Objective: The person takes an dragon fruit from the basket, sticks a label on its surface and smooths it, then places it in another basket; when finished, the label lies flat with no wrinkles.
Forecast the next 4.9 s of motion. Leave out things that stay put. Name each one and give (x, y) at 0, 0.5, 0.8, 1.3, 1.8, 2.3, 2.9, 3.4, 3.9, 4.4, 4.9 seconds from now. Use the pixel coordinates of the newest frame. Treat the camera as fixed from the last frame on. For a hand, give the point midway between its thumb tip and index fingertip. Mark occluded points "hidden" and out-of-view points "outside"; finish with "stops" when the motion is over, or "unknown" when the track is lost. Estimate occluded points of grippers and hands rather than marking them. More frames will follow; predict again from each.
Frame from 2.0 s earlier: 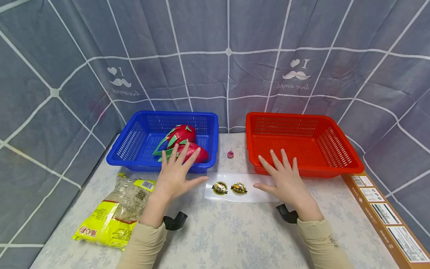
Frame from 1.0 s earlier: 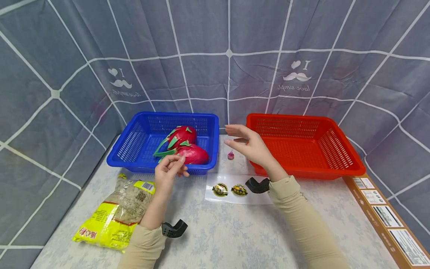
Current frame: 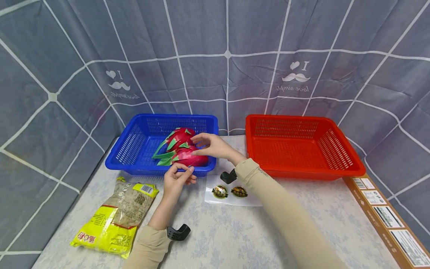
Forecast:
pink dragon fruit: (189, 157) (189, 157) (189, 156) (190, 158) (189, 157) (188, 155) (194, 143) (219, 173) (233, 212) (231, 217) (231, 218)
left hand: (188, 170) (188, 170) (188, 169) (188, 170) (188, 170) (188, 170) (182, 169) (198, 177) (222, 207) (221, 214) (216, 200)
right hand: (189, 147) (183, 149) (182, 150) (184, 149) (184, 149) (187, 145) (196, 132) (225, 161) (236, 196) (236, 212) (242, 192)

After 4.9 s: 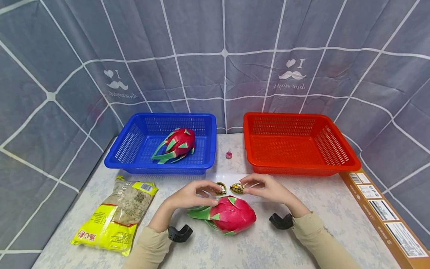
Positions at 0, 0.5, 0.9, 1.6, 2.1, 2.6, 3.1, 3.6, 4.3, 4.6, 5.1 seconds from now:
pink dragon fruit: (230, 214) (230, 214) (230, 214) (230, 214) (230, 214) (228, 203) (224, 200) stops
round gold and black label: (237, 188) (237, 188) (238, 187) (239, 187) (244, 186) (245, 192) (244, 199) (242, 196) (237, 191) stops
left hand: (215, 197) (210, 188) (211, 190) (212, 190) (228, 214) (227, 196) (223, 188) (223, 186) (220, 180) (229, 193) (228, 192)
right hand: (241, 188) (241, 188) (240, 187) (242, 188) (245, 184) (245, 189) (242, 197) (243, 194) (230, 193) (230, 190) (234, 185)

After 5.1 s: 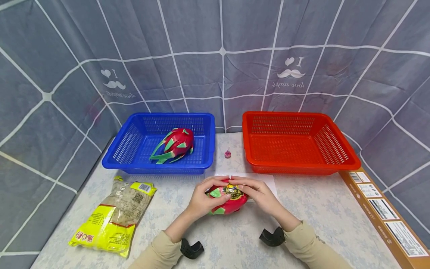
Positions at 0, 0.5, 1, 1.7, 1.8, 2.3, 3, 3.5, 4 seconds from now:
round gold and black label: (234, 191) (231, 190) (231, 186) (230, 183) (230, 183) (230, 183) (229, 188) (228, 190) (226, 190)
left hand: (227, 192) (223, 190) (224, 187) (224, 191) (223, 191) (225, 186) (223, 185) (222, 185) (219, 183)

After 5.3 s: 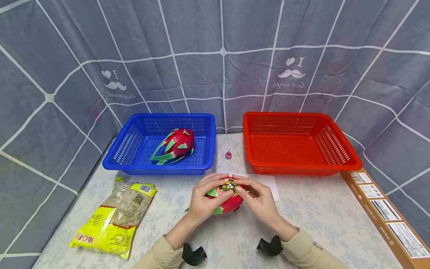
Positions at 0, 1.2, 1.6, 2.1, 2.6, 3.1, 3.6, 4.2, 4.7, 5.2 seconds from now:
pink dragon fruit: (224, 197) (271, 152) (282, 131) (274, 146) (280, 145) stops
round gold and black label: (230, 186) (289, 143) (298, 125) (290, 148) (292, 145) (293, 144) stops
left hand: (228, 190) (225, 166) (249, 162) (251, 158) (251, 158) (232, 150) (183, 121) (179, 128) (181, 131) (182, 132)
right hand: (234, 187) (291, 141) (301, 125) (282, 141) (289, 139) (276, 129) (224, 150) (210, 161) stops

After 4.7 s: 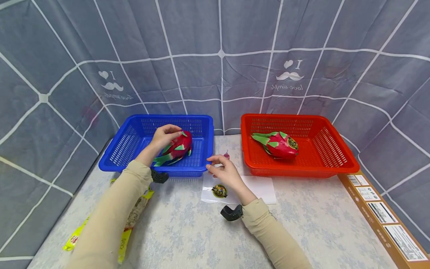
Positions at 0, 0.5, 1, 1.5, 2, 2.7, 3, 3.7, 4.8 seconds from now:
pink dragon fruit: (175, 146) (175, 146) (175, 146) (176, 146) (174, 144) (208, 153) (229, 200) (236, 229) (234, 226)
left hand: (178, 132) (180, 133) (180, 134) (181, 138) (173, 133) (198, 146) (226, 194) (234, 221) (207, 192)
right hand: (205, 164) (205, 164) (205, 164) (205, 164) (205, 164) (229, 155) (241, 195) (254, 212) (223, 187)

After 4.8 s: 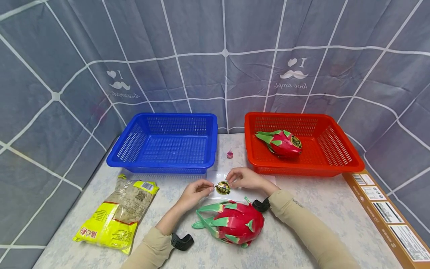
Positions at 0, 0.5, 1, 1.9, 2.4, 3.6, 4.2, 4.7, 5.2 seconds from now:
pink dragon fruit: (236, 223) (236, 223) (236, 223) (230, 207) stops
round gold and black label: (223, 188) (225, 185) (244, 187) (248, 198) (243, 200) (242, 198) (240, 197) stops
left hand: (211, 189) (211, 189) (224, 196) (226, 211) (227, 210) (230, 200) stops
right hand: (226, 184) (229, 183) (247, 184) (253, 194) (244, 198) (234, 198) (234, 196) (236, 196) (242, 198)

